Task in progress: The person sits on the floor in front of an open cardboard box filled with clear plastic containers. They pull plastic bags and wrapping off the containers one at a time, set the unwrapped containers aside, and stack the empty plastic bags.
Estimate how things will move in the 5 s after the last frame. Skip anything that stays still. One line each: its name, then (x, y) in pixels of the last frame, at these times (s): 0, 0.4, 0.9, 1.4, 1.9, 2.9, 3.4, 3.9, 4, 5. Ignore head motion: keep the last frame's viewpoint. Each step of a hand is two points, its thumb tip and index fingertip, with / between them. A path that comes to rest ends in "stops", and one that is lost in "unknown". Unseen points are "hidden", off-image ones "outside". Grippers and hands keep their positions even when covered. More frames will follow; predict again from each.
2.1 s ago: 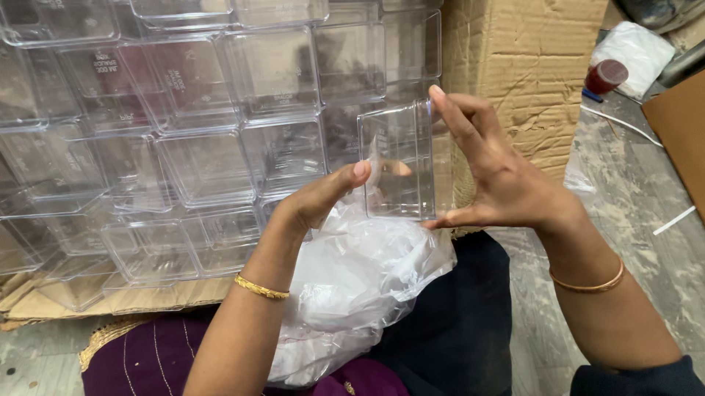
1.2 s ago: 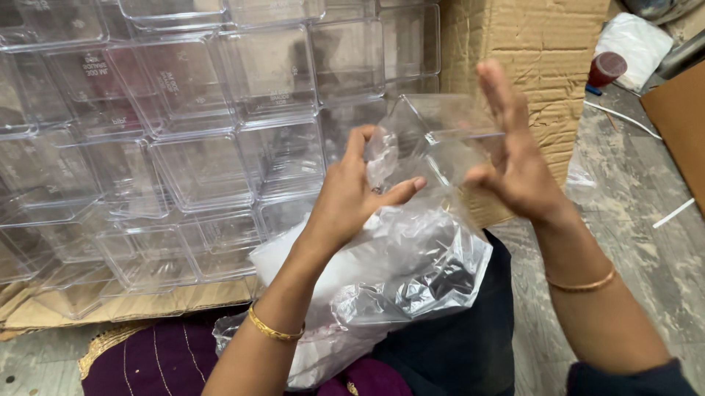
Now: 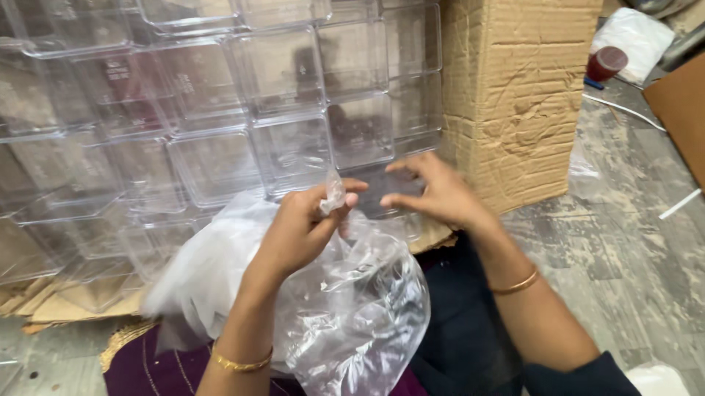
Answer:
bundle of thin plastic bags: (215, 270) (223, 267) (208, 277) (235, 296) (266, 311) (226, 307) (248, 285) (282, 272) (283, 266) (284, 260)
clear plastic container: (410, 187) (422, 174) stops
clear plastic container: hidden hidden hidden hidden hidden (336, 198) (399, 293) (566, 239) (567, 220) hidden
clear plastic bag: (358, 308) (371, 309) (359, 300) (384, 298) (404, 318) (339, 232) (395, 299) (565, 236) (572, 219) hidden
left hand: (354, 199)/(364, 190) (357, 186)/(369, 169) (333, 233)/(348, 221) (364, 239)/(352, 225) (375, 243)/(378, 226) (289, 177)/(278, 176) (353, 177)/(344, 160) (352, 157)/(355, 158) (356, 161)/(358, 163) (353, 153)/(355, 160)
right hand: (386, 207)/(392, 170) (391, 184)/(379, 161) (407, 210)/(397, 211) (463, 210)/(454, 202) (453, 219)/(444, 206) (352, 172)/(347, 170) (423, 235)/(394, 238) (618, 253)/(602, 267) (594, 226)/(581, 230) (416, 233)/(401, 228)

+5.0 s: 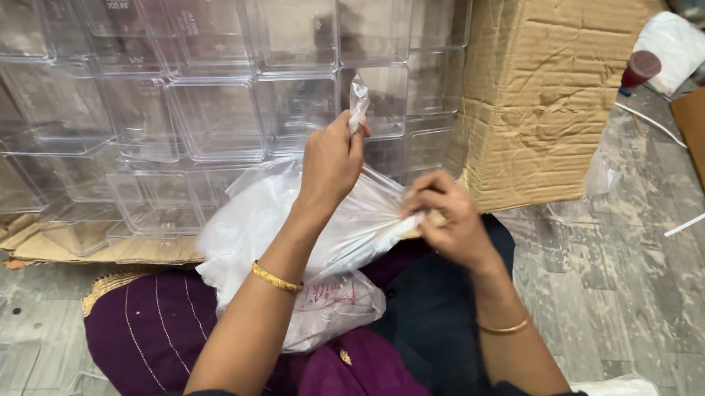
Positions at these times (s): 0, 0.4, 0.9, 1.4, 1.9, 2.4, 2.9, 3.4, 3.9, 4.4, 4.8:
bundle of thin plastic bags: (275, 225) (285, 221) (296, 234) (271, 228) (298, 216) (341, 217) (353, 221) (396, 219) (402, 213) (402, 215) (381, 217)
clear plastic container: (432, 148) (432, 148) (432, 148) (429, 147) (492, 158) (509, 171) (503, 241) (606, 255) (615, 147) hidden hidden
clear plastic bag: (369, 220) (373, 218) (406, 218) (412, 202) (478, 189) (511, 202) (499, 252) (606, 250) (609, 152) hidden hidden
clear plastic bag: hidden hidden hidden hidden hidden hidden hidden hidden hidden (427, 141) (390, 142)
left hand: (361, 122)/(362, 130) (400, 147)/(393, 139) (385, 147)/(388, 168) (392, 157)/(407, 128) (441, 131)/(451, 121) (469, 110)/(453, 117) (512, 141)/(491, 145) (472, 105)/(467, 107) (457, 94)/(462, 94) (397, 85)/(425, 89) (343, 87)/(370, 81)
right hand: (417, 215)/(401, 207) (414, 186)/(410, 180) (505, 191)/(488, 200) (465, 146)/(451, 114) (549, 150)/(546, 139) (543, 149)/(517, 140) (569, 205)/(529, 185) (659, 271)/(642, 286) (664, 119)/(665, 110) (451, 174)/(448, 174) (437, 137)/(448, 111)

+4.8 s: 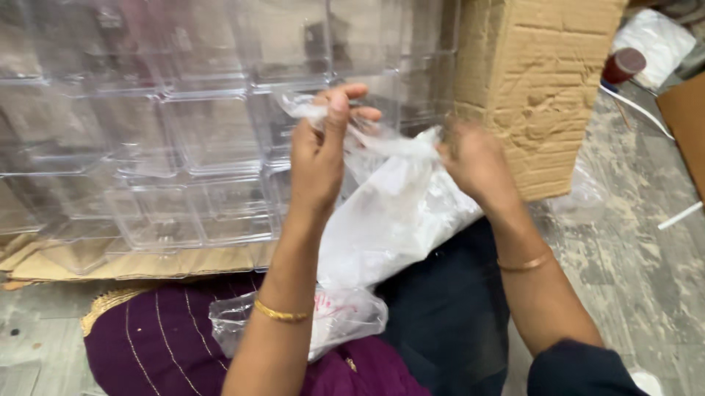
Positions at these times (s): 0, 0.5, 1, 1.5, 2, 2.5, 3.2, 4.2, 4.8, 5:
bundle of thin plastic bags: (391, 220) (391, 220) (391, 220) (391, 220) (391, 220) (391, 220) (391, 220) (391, 220) (394, 206) (391, 204)
clear plastic container: hidden hidden outside outside outside (367, 102) (628, 169) hidden hidden hidden
clear plastic bag: (386, 148) (356, 147) (341, 82) outside (335, 43) (367, 102) (629, 167) hidden hidden hidden
left hand: (337, 98)/(363, 91) (336, 114)/(349, 108) (222, 18)/(217, 45) outside outside outside (364, 24)/(358, 26) (359, 28)/(354, 33) stops
right hand: (431, 141)/(441, 115) (378, 121)/(371, 110) (445, 9)/(420, 34) outside outside outside/(370, 4) (670, 203)/(655, 209) (478, 130)/(477, 110) (430, 145)/(427, 138) (431, 142)/(426, 138)

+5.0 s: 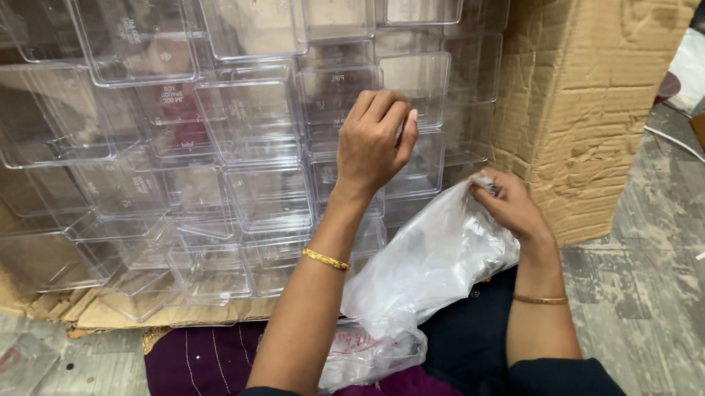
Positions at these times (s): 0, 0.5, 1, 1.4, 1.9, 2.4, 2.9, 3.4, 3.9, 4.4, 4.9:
bundle of thin plastic bags: (435, 259) (440, 280) (364, 256) (338, 259) (331, 254) (333, 248) (314, 240) (308, 239) (301, 234) (299, 247) (322, 281)
clear plastic container: (339, 99) (339, 99) (339, 99) (339, 99) (339, 99) (339, 99) (339, 99) (339, 99) (339, 99) (354, 107) (356, 158)
clear plastic bag: hidden hidden hidden hidden hidden hidden hidden (336, 155) (342, 127) (352, 152) (376, 202)
left hand: (413, 111)/(407, 115) (421, 115)/(417, 113) (385, 170)/(394, 149) (339, 141)/(343, 131) (299, 124)/(304, 110) (316, 122)/(328, 116) (314, 121)/(329, 106) (306, 119)/(333, 133) (294, 89)/(280, 92) (290, 66)/(291, 43) (294, 130)/(307, 123)
right hand: (471, 191)/(465, 186) (475, 206)/(464, 195) (437, 159)/(430, 128) (398, 164)/(393, 155) (413, 126)/(412, 121) (390, 131)/(382, 128) (375, 122)/(369, 115) (364, 128)/(357, 123) (406, 61)/(403, 60) (422, 81)/(405, 59) (379, 133)/(370, 130)

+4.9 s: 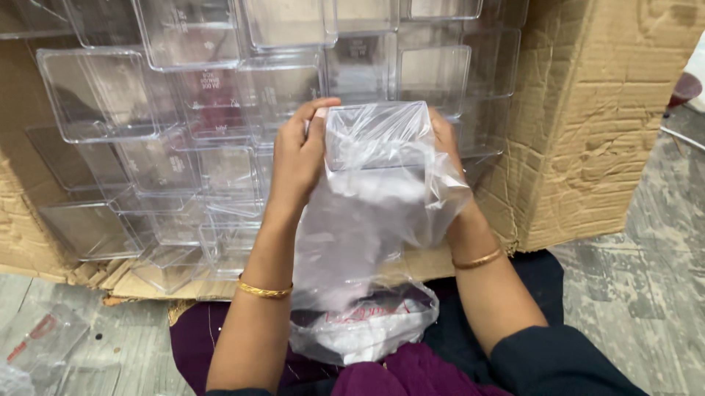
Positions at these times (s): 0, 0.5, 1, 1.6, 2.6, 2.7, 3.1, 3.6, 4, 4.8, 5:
bundle of thin plastic bags: (347, 247) (331, 246) (326, 226) (342, 227) (336, 245) (328, 239) (225, 214) (209, 230) (234, 233) (250, 270) (249, 252)
clear plastic container: (378, 141) (410, 250) (473, 208) (459, 232) stops
clear plastic container: hidden hidden hidden (280, 99) (280, 99) (280, 99) (280, 99) (279, 109) (294, 136) (331, 176) (380, 289)
clear plastic bag: (397, 181) (395, 257) (470, 193) (458, 233) stops
clear plastic bag: hidden hidden hidden hidden (325, 190) (319, 187) (324, 160) (279, 183) (297, 228) (336, 216) (374, 269)
left hand: (322, 113)/(334, 108) (384, 98)/(375, 113) (331, 97)/(347, 115) (353, 155)/(335, 115) (268, 157)/(284, 167) (253, 150)/(256, 163) (229, 81)/(241, 47) (231, 98)/(241, 62) (237, 119)/(242, 77) (279, 116)/(286, 136) (332, 99)/(326, 120)
right hand: (401, 118)/(391, 117) (409, 180)/(402, 193) (486, 161)/(488, 151) (368, 168)/(374, 169) (372, 170)/(375, 194) (400, 174)/(389, 187) (335, 67)/(315, 43) (331, 87)/(301, 38) (356, 98)/(342, 83) (362, 124)/(334, 152) (385, 172)/(385, 183)

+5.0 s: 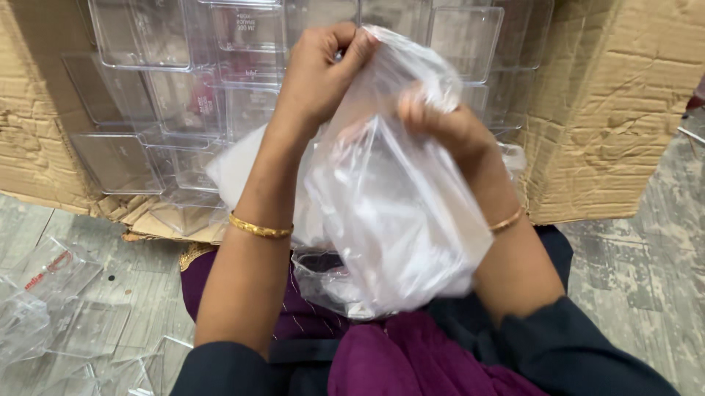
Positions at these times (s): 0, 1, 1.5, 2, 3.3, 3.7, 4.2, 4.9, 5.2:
bundle of thin plastic bags: (275, 181) (360, 165) (372, 182) (355, 182) (365, 186) (366, 186) (348, 192) (339, 175) (306, 167)
clear plastic container: (402, 220) (478, 91) (478, 91) (532, 120) (542, 77) stops
clear plastic container: (393, 97) (393, 97) (393, 97) (393, 97) (393, 97) (393, 97) (393, 120) (453, 117) (460, 201)
clear plastic bag: (402, 192) (479, 80) (479, 80) (548, 108) (555, 67) stops
clear plastic bag: hidden hidden hidden hidden (384, 134) (400, 144) (391, 155) (446, 119) (436, 192)
left hand: (372, 32)/(362, 58) (353, 65)/(354, 36) (346, 102)/(346, 100) (340, 105)/(350, 109) (379, 108)/(371, 128) (352, 101)/(342, 120) (351, 98)/(354, 84) outside/(369, 25) (411, 11)/(387, 36)
right hand: (415, 112)/(411, 129) (376, 129)/(385, 137) (415, 122)/(407, 116) (475, 130)/(492, 93) (407, 110)/(402, 107) (480, 111)/(467, 132) (443, 103)/(426, 83) (478, 37)/(431, 11) (464, 85)/(439, 47)

